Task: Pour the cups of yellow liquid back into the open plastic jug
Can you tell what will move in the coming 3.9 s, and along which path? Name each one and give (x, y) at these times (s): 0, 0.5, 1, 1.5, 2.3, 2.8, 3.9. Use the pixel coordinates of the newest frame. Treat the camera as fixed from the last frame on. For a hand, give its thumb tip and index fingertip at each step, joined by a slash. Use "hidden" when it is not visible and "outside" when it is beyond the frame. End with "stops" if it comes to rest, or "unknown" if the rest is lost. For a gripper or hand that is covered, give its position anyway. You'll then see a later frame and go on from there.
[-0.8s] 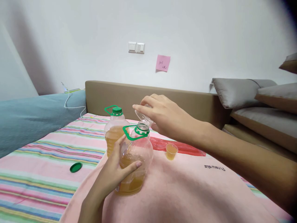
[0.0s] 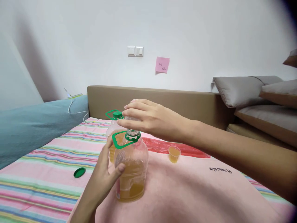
small clear plastic cup: (133, 113) (127, 118) (128, 116) (128, 116) (127, 115) (128, 115) (131, 115)
left hand: (126, 158)/(115, 135) (144, 132)/(115, 113) (134, 127)/(119, 117) (133, 128)/(118, 116) (129, 128)/(113, 113) (128, 128)/(98, 111) (86, 145)/(105, 150)
right hand: (134, 120)/(121, 124) (134, 118)/(116, 118) (137, 130)/(118, 97) (132, 107)/(127, 85) (130, 108)/(135, 78) (131, 106)/(127, 99) (137, 105)/(134, 100)

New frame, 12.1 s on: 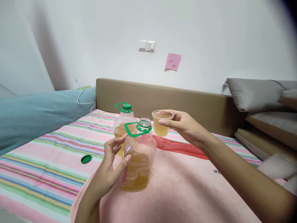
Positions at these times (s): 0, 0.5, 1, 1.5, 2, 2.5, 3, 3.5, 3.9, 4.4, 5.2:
small clear plastic cup: (161, 123) (161, 124) (161, 123) (160, 120) (160, 118) (160, 117) (159, 115) (158, 114) (157, 114) (156, 112) (148, 112)
right hand: (159, 122)/(155, 114) (156, 124)/(153, 116) (156, 125)/(154, 115) (153, 125)/(151, 115) (153, 126)/(151, 116) (152, 125)/(151, 115) (152, 126)/(150, 116) (153, 126)/(151, 116) (153, 126)/(151, 114) (155, 124)/(152, 114) (148, 114)/(139, 111)

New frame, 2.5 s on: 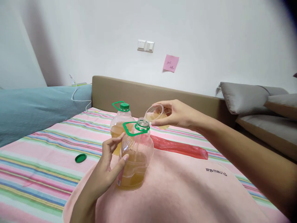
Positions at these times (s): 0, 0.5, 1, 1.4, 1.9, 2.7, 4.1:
small clear plastic cup: (157, 116) (156, 115) (156, 114) (155, 113) (154, 112) (146, 111) (143, 104)
right hand: (150, 125)/(149, 114) (150, 125)/(148, 115) (151, 125)/(149, 115) (151, 125)/(148, 114) (153, 124)/(150, 113) (146, 113)/(138, 110) (146, 112)/(131, 111)

